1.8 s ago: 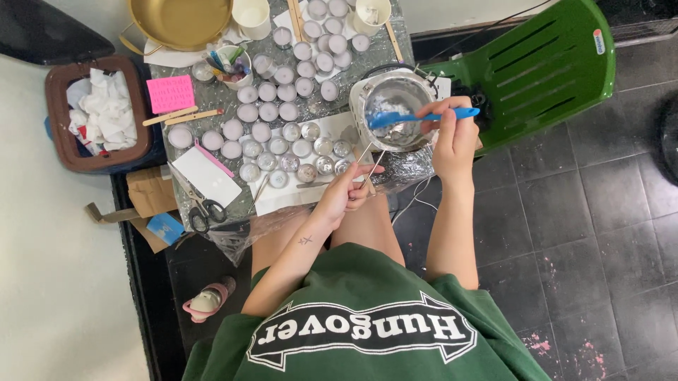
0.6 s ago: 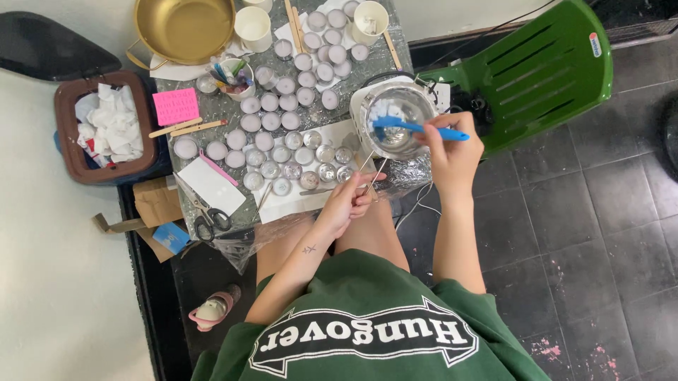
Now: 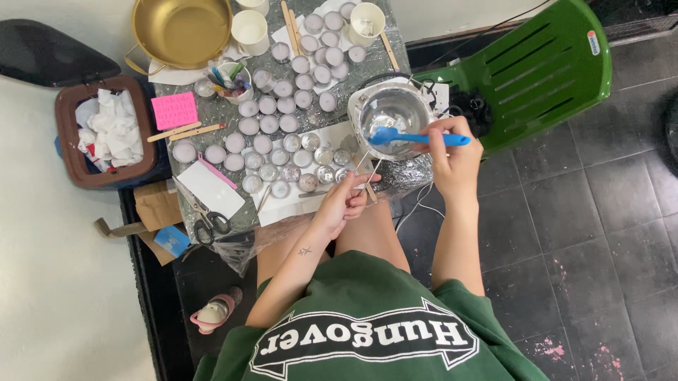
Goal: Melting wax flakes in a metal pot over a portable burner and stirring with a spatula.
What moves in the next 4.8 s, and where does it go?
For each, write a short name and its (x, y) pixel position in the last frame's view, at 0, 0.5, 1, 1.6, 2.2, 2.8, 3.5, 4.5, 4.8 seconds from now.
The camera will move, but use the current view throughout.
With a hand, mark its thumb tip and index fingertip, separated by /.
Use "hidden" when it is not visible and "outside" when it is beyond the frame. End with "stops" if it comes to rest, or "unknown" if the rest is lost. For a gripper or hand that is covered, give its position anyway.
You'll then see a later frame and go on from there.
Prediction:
blue silicone spatula: (417, 139) (416, 128) (433, 117) (412, 127) (419, 124) (424, 127) (436, 130) (433, 127) (416, 121)
right hand: (435, 126)/(436, 129) (428, 116)/(430, 119) (446, 114)/(444, 114) (423, 120)/(426, 121) (431, 108)/(432, 119) (448, 105)/(443, 116) (447, 107)/(438, 119) (451, 108)/(443, 117) (432, 106)/(428, 116)

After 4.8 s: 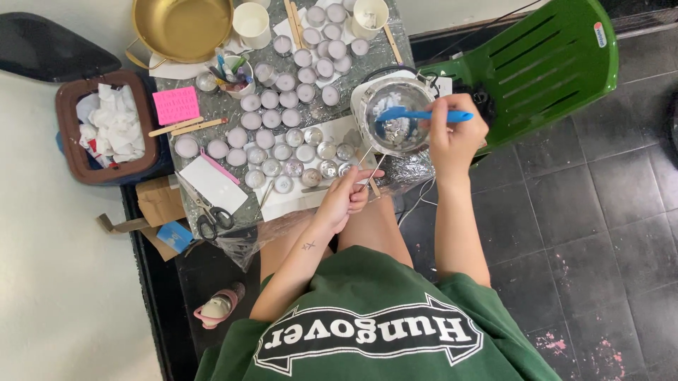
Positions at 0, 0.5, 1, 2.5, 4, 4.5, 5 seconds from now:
blue silicone spatula: (424, 115) (449, 128) (421, 119) (429, 127) (422, 129) (444, 123) (445, 134)
right hand: (440, 100)/(435, 110) (461, 102)/(452, 113) (440, 105)/(437, 117) (458, 111)/(453, 118) (449, 110)/(444, 118) (466, 108)/(453, 119) (457, 111)/(447, 123)

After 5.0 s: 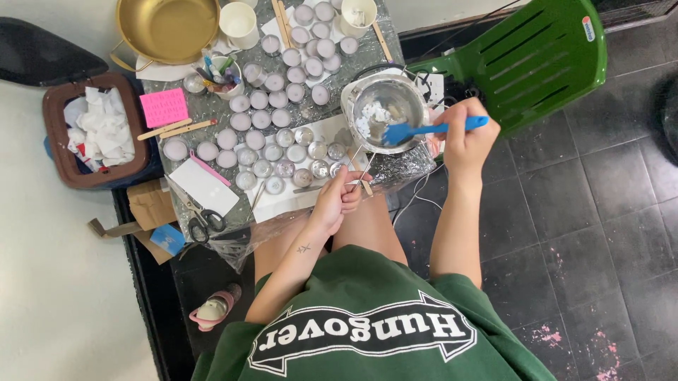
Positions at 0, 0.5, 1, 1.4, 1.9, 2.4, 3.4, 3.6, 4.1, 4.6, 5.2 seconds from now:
blue silicone spatula: (434, 129) (412, 130) (428, 117) (415, 130) (428, 113) (440, 120) (430, 116) (420, 124) (419, 124) (416, 130) (423, 120)
right hand: (446, 106)/(436, 118) (438, 107)/(430, 119) (454, 99)/(440, 114) (439, 104)/(429, 117) (455, 93)/(441, 108) (455, 92)/(444, 111) (456, 91)/(440, 112) (455, 97)/(438, 117) (434, 130)/(432, 124) (438, 125)/(434, 133) (442, 120)/(437, 126)

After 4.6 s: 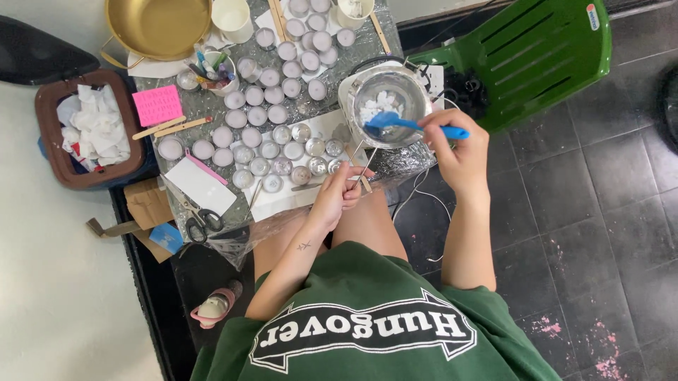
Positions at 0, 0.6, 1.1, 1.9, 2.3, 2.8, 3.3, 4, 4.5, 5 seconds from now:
blue silicone spatula: (416, 126) (424, 115) (421, 120) (418, 112) (415, 113) (405, 113) (419, 111) (436, 126) (433, 125) (429, 107)
right hand: (439, 121)/(435, 128) (443, 115)/(438, 121) (447, 108)/(443, 114) (442, 106)/(436, 110) (432, 109)/(424, 118) (434, 111)/(430, 112) (430, 114)/(425, 114) (462, 103)/(459, 109) (451, 108)/(451, 112) (452, 98)/(451, 101)

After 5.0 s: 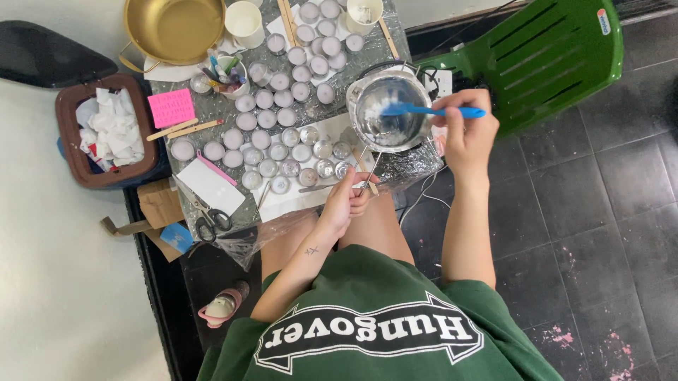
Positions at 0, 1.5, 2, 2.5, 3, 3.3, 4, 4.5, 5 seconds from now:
blue silicone spatula: (433, 111) (417, 113) (416, 92) (425, 98) (417, 104) (436, 127) (422, 114) (433, 111) (436, 115)
right hand: (456, 102)/(455, 106) (446, 83)/(441, 94) (425, 62)/(425, 75) (434, 66)/(433, 80) (416, 69)/(419, 81) (466, 94)/(457, 106) (454, 94)/(449, 102) (462, 96)/(454, 103) (445, 90)/(439, 103)

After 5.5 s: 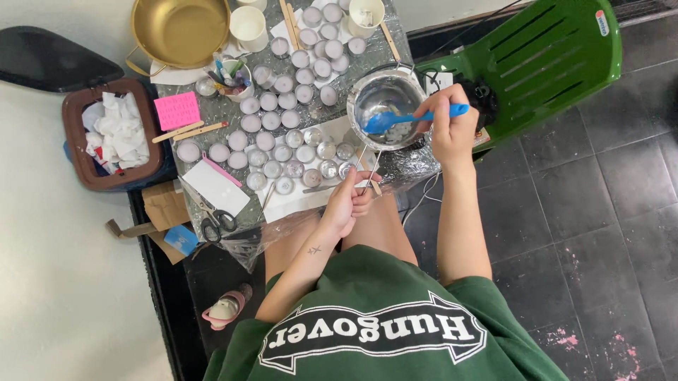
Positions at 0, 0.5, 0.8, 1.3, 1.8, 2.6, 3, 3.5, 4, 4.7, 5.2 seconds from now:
blue silicone spatula: (416, 117) (436, 120) (414, 133) (432, 137) (411, 121) (435, 113) (416, 124) (433, 111) (445, 117) (419, 115) (441, 109)
right hand: (448, 91)/(440, 101) (438, 102)/(448, 100) (435, 127)/(434, 127) (442, 125)/(437, 132) (442, 110)/(435, 122) (460, 94)/(447, 112) (446, 97)/(437, 111) (462, 92)/(447, 110) (459, 90)/(445, 110) (454, 88)/(443, 105) (465, 85)/(451, 104)

